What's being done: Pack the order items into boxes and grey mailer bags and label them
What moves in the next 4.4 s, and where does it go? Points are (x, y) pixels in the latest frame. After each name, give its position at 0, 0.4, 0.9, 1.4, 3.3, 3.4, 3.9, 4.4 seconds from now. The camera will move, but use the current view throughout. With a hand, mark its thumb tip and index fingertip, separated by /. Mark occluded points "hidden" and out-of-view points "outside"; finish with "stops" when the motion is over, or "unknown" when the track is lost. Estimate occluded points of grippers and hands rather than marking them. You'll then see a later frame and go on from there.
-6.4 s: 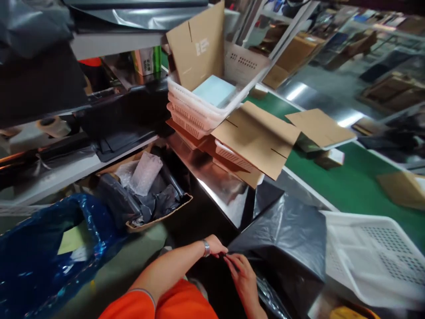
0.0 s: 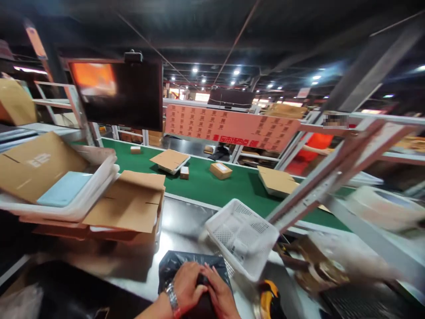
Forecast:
grey mailer bag parcel: (194, 282) (196, 280) (206, 287) (201, 287) (204, 294) (204, 294) (204, 294) (199, 288)
yellow tape dispenser: (270, 300) (270, 300) (270, 300) (270, 300) hidden (188, 260) (203, 271) (208, 269)
left hand: (202, 290)/(208, 270) (176, 290)/(173, 253) (190, 267)/(202, 257) (205, 300)/(196, 265) unknown
right hand: (205, 283)/(197, 270) (205, 283)/(197, 272) (214, 287)/(206, 275) (207, 280)/(200, 275) unknown

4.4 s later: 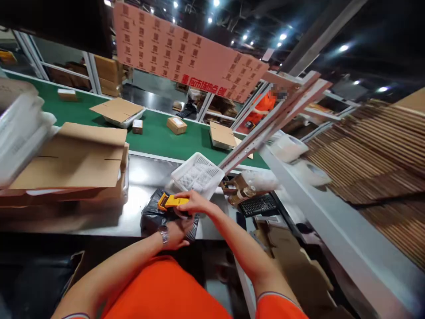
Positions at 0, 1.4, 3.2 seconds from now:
grey mailer bag parcel: (167, 219) (157, 217) (158, 207)
yellow tape dispenser: (175, 205) (190, 223) hidden
left hand: (196, 256)/(200, 237) (166, 227)/(162, 204) (189, 197)/(181, 191)
right hand: (179, 210)/(174, 200) (191, 216)/(191, 218) unknown

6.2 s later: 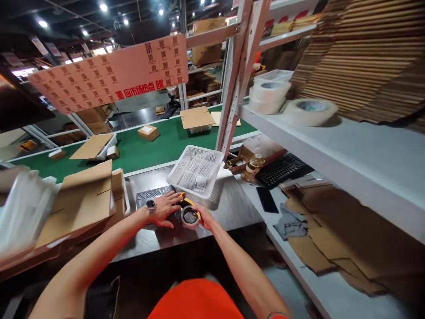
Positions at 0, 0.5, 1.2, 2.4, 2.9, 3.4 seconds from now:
grey mailer bag parcel: (157, 206) (158, 213) (160, 204) (158, 242) (164, 220) (139, 227)
yellow tape dispenser: (189, 214) (179, 231) (160, 262) (229, 199) stops
white shipping label: (199, 183) (199, 183) (199, 183) (203, 182) (201, 183) (165, 215)
left hand: (176, 229)/(181, 211) (174, 199)/(171, 185) (178, 183)/(168, 186) (155, 265)/(134, 261) (157, 239)/(139, 229) (163, 220)/(169, 218)

